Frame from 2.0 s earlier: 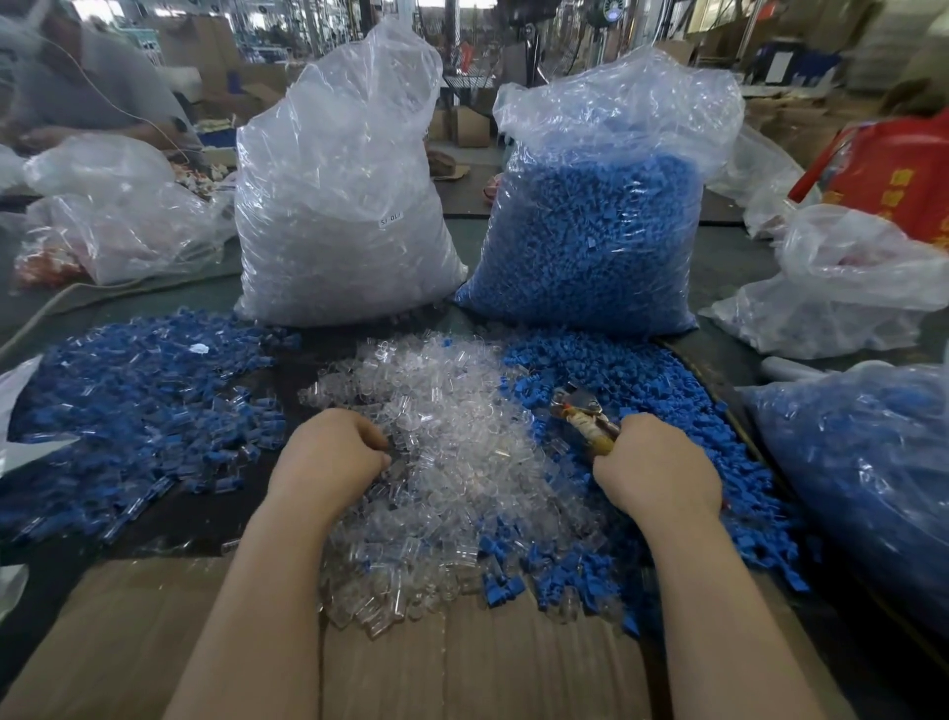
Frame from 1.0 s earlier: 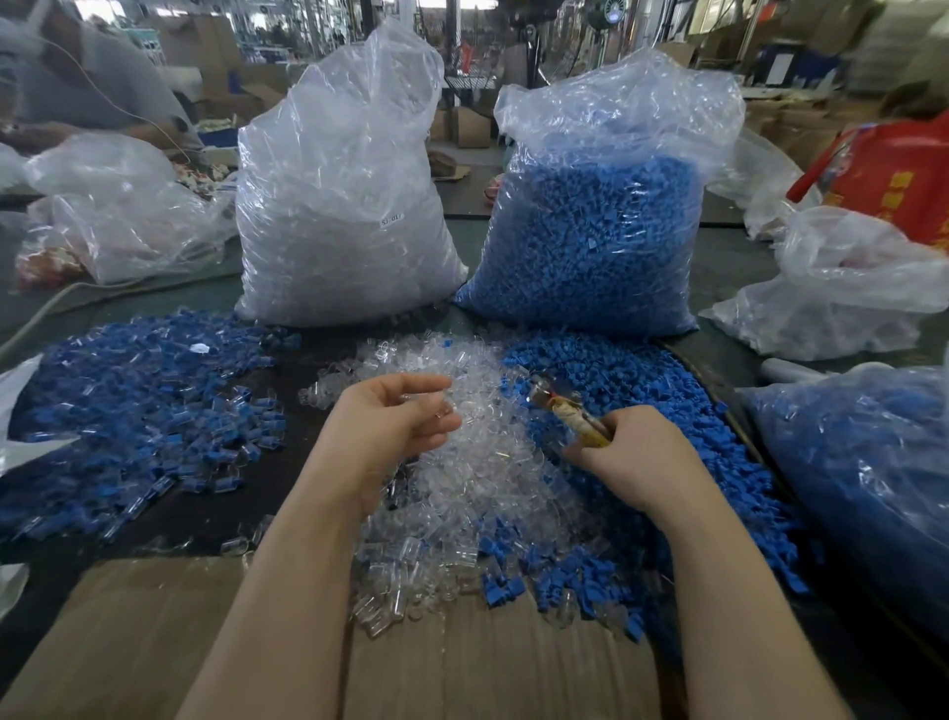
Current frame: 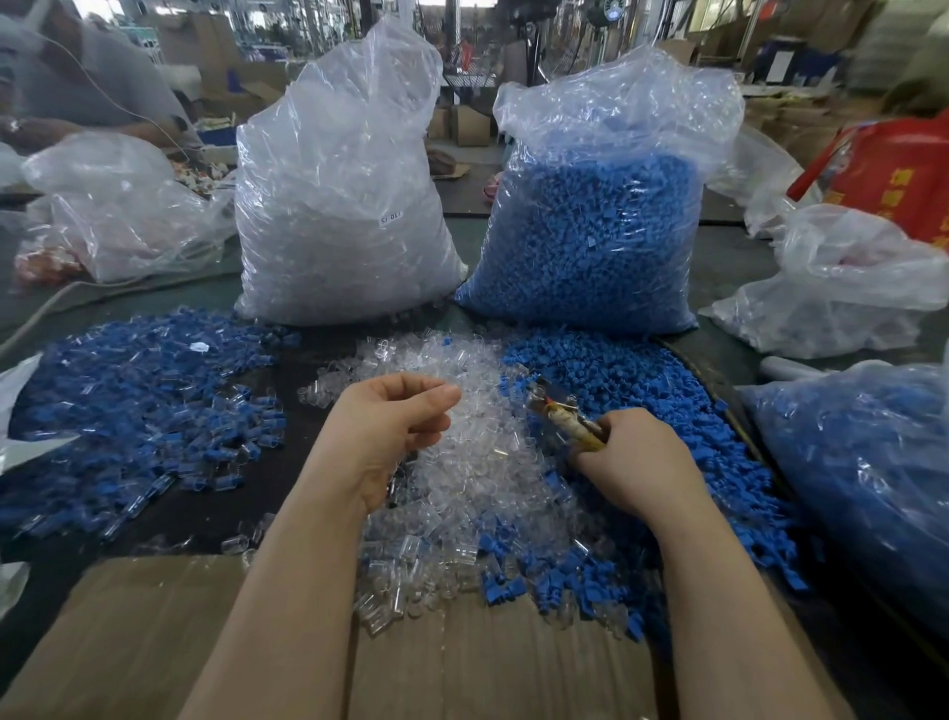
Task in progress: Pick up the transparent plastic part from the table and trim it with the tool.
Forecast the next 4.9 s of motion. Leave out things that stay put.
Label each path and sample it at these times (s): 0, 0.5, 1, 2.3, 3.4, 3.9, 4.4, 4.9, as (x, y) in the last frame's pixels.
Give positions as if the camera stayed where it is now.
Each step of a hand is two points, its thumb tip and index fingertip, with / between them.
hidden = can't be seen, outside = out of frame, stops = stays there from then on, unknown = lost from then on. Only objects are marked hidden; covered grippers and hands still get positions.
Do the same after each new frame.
metal pliers with taped handle: (569, 420) (550, 349) (547, 347) (536, 347) (537, 340) (513, 380) stops
small transparent plastic part: (452, 390) (495, 394) (507, 383) (489, 360) (506, 370) (468, 350) stops
left hand: (460, 395)/(449, 394) (496, 398)/(486, 396) (507, 391)/(503, 389) (484, 364)/(481, 363) (497, 381)/(502, 379) (462, 351)/(464, 352) stops
right hand: (575, 453)/(592, 458) (531, 389)/(543, 405) (522, 381)/(541, 395) (513, 387)/(515, 391) (514, 375)/(522, 385) (494, 420)/(511, 420) (498, 425)/(513, 420) (523, 438)/(517, 433)

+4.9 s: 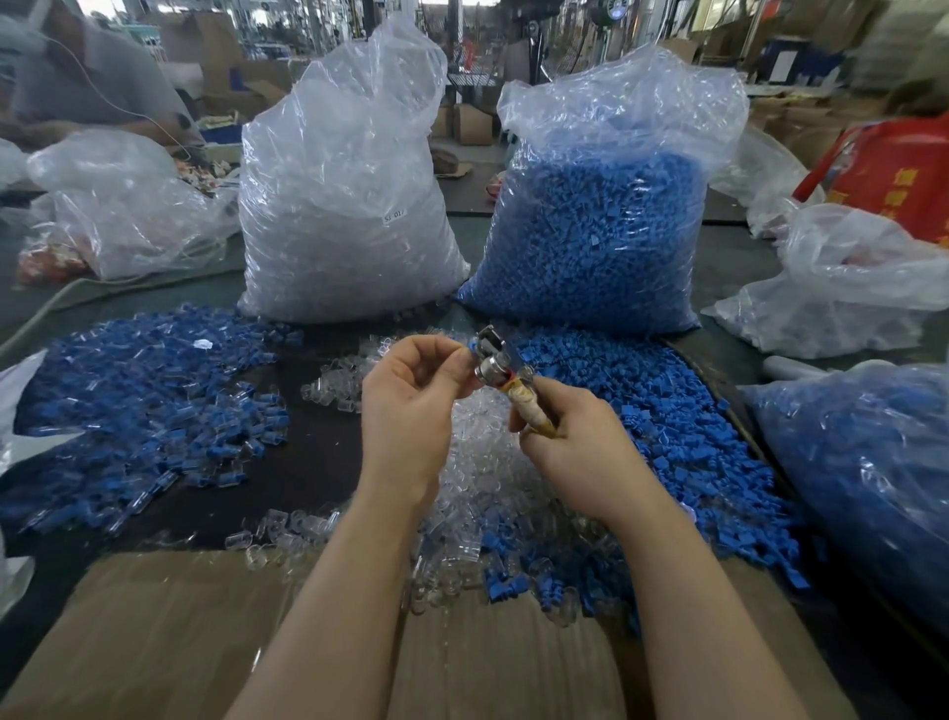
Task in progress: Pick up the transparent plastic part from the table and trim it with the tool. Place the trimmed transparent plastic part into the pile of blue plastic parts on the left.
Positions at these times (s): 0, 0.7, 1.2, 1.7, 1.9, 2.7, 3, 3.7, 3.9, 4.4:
metal pliers with taped handle: (513, 383) (577, 383) (593, 392) (615, 409) (594, 407) (583, 406) (594, 368) (575, 341) (572, 341) (559, 341)
small transparent plastic part: (473, 349) (268, 402) hidden hidden hidden hidden hidden hidden hidden hidden
small transparent plastic part: hidden hidden hidden (403, 432) (401, 426) (422, 411) (460, 383) (508, 368) (520, 364) (522, 367)
left hand: (464, 355)/(469, 356) (254, 408)/(254, 400) (372, 428)/(368, 395) (401, 436)/(394, 418) (411, 427)/(399, 414) (436, 409)/(414, 413) (474, 381)/(456, 391) (509, 376)/(504, 366) (522, 374)/(518, 362) (523, 375)/(519, 360)
right hand: (526, 437)/(520, 432) (581, 417)/(592, 424) (603, 431)/(616, 435) (625, 445)/(652, 436) (613, 446)/(629, 443) (599, 439)/(615, 435) (573, 393)/(602, 400) (534, 366)/(544, 381) (534, 362)/(546, 377) (529, 371)/(534, 384)

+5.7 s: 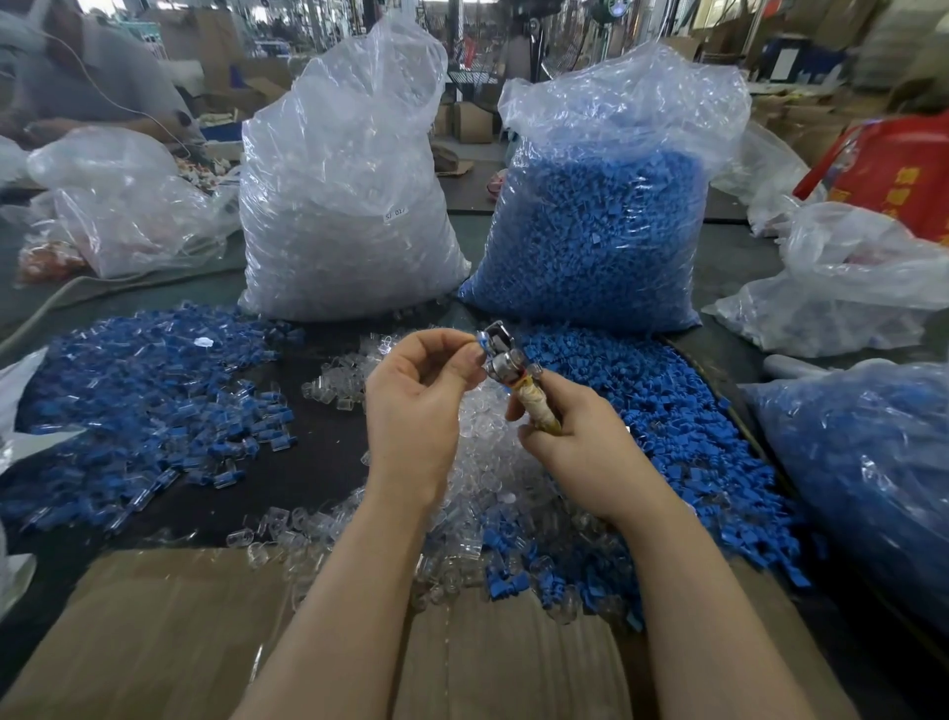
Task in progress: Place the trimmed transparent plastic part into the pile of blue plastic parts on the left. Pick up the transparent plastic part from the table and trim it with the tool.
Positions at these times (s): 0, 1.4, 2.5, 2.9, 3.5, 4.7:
metal pliers with taped handle: (522, 380) (591, 409) (612, 380) (596, 346) (557, 347) (556, 344)
small transparent plastic part: hidden hidden (382, 433) (469, 385) (508, 375) (519, 368)
left hand: (476, 350)/(479, 344) (328, 377)/(330, 364) (376, 432)/(384, 428) (463, 379)/(465, 383) (501, 372)/(501, 372) (516, 375)/(520, 358)
right hand: (522, 430)/(515, 422) (610, 439)/(620, 444) (587, 399)/(625, 410) (556, 372)/(585, 381) (514, 381)/(530, 381) (527, 375)/(529, 375)

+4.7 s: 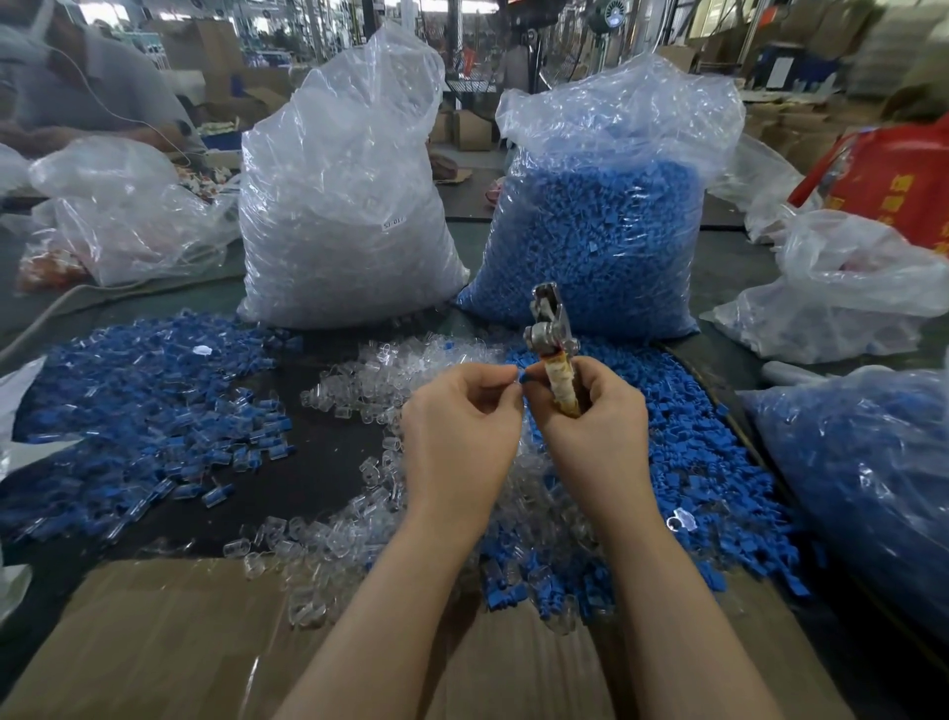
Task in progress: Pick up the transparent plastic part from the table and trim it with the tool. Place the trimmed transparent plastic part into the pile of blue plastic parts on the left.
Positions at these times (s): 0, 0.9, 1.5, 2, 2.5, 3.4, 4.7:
metal pliers with taped handle: (556, 352) (541, 389) (536, 393) (574, 384) (594, 387) (622, 419) (579, 436)
small transparent plastic part: (519, 376) (499, 359) (498, 362) (291, 375) hidden hidden hidden
small transparent plastic part: hidden hidden hidden hidden hidden (397, 432) (432, 387)
left hand: (516, 383)/(520, 366) (492, 367)/(491, 356) (493, 371)/(494, 360) (295, 385)/(297, 384) (274, 380)/(271, 371) (391, 438)/(392, 423) (433, 395)/(425, 383)
right hand: (527, 382)/(530, 382) (529, 428)/(525, 417) (542, 442)/(530, 436) (572, 413)/(574, 418) (593, 416)/(596, 419) (625, 458)/(656, 444) (592, 457)/(608, 459)

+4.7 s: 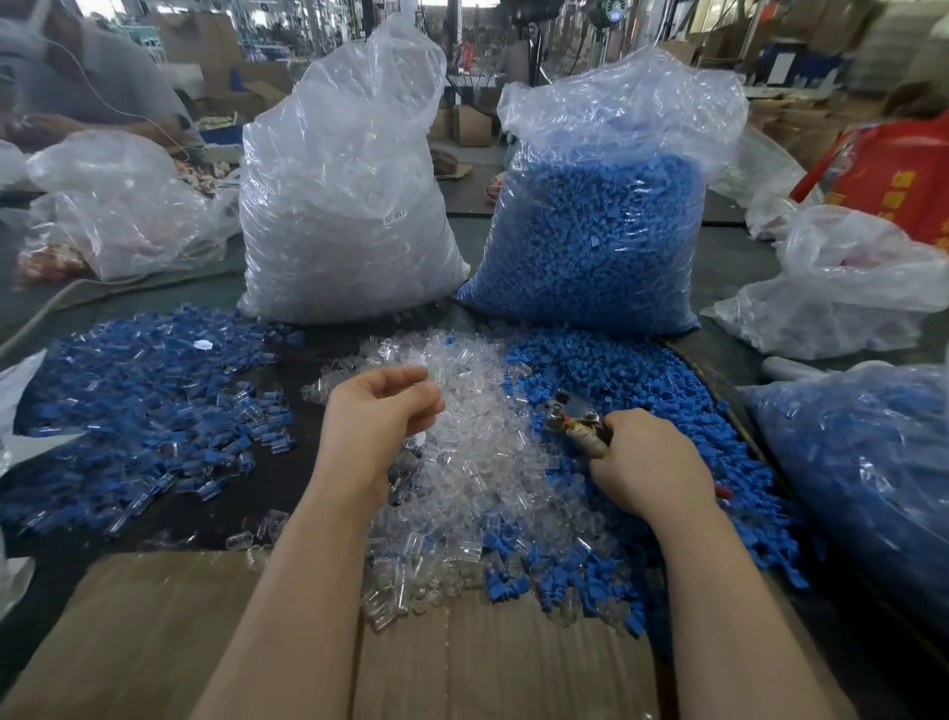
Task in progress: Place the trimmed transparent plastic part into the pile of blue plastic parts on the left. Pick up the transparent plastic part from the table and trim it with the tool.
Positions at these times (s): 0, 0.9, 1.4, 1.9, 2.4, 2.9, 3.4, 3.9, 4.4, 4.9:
metal pliers with taped handle: (580, 430) (562, 353) (561, 344) (549, 357) (534, 382) (533, 387) (562, 381) (612, 401) (576, 424) (574, 420)
small transparent plastic part: (433, 382) (508, 377) (521, 371) (503, 365) (494, 351) (494, 354) (351, 356) hidden hidden hidden
left hand: (434, 390)/(427, 377) (507, 385)/(503, 378) (521, 380)/(525, 367) (498, 372)/(496, 367) (488, 359)/(488, 353) (486, 365)/(490, 359) (357, 367)/(361, 362) (226, 404)/(229, 394) (389, 417)/(399, 413) (395, 418)/(391, 432)
right hand: (593, 452)/(608, 454) (526, 381)/(536, 383) (527, 367)/(533, 375) (523, 392)/(517, 386) (515, 422)/(512, 411) (535, 430)/(518, 431) (561, 410)/(557, 416) (618, 428)/(628, 448) (589, 450)/(601, 453) (585, 447)/(600, 449)

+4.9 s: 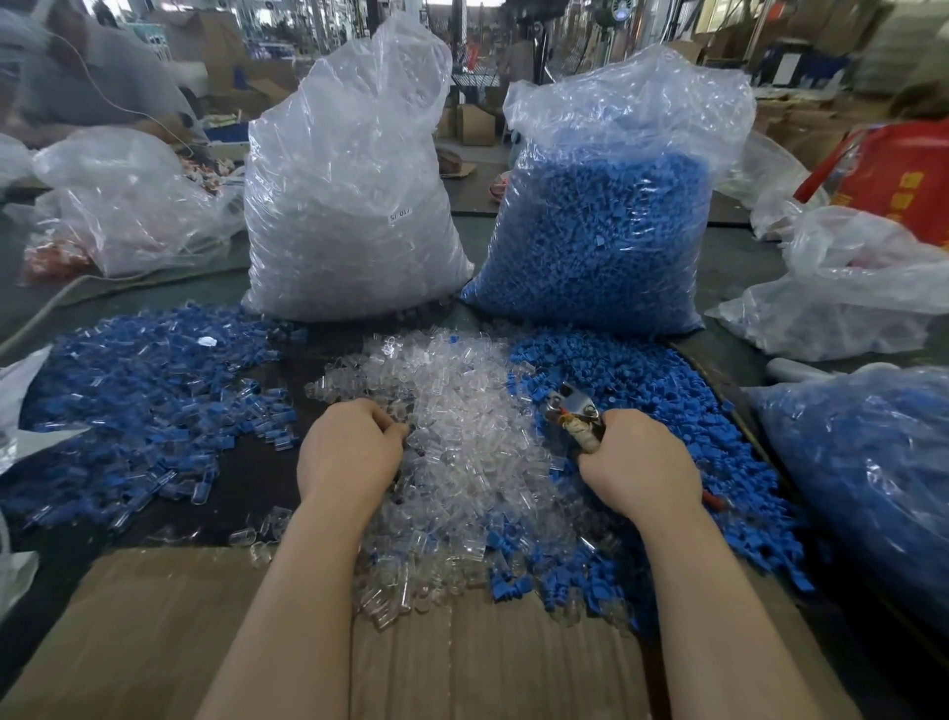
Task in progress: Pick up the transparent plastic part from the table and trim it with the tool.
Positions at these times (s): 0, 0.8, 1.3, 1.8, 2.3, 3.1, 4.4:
metal pliers with taped handle: (577, 420) (579, 419) (604, 384) (572, 434) (580, 373) (561, 360) (550, 371)
small transparent plastic part: (405, 423) (402, 394) (472, 380) (477, 382) (498, 387) (516, 381) (507, 366)
left hand: (398, 416)/(393, 431) (399, 394)/(398, 399) (473, 387)/(466, 375) (476, 391)/(474, 374) (500, 388)/(492, 384) (512, 386)/(507, 383) (498, 370)/(497, 368)
right hand: (587, 447)/(602, 450) (593, 451)/(604, 451) (604, 408)/(621, 421) (587, 455)/(602, 457) (555, 402)/(558, 393) (525, 385)/(536, 384) (527, 406)/(523, 397)

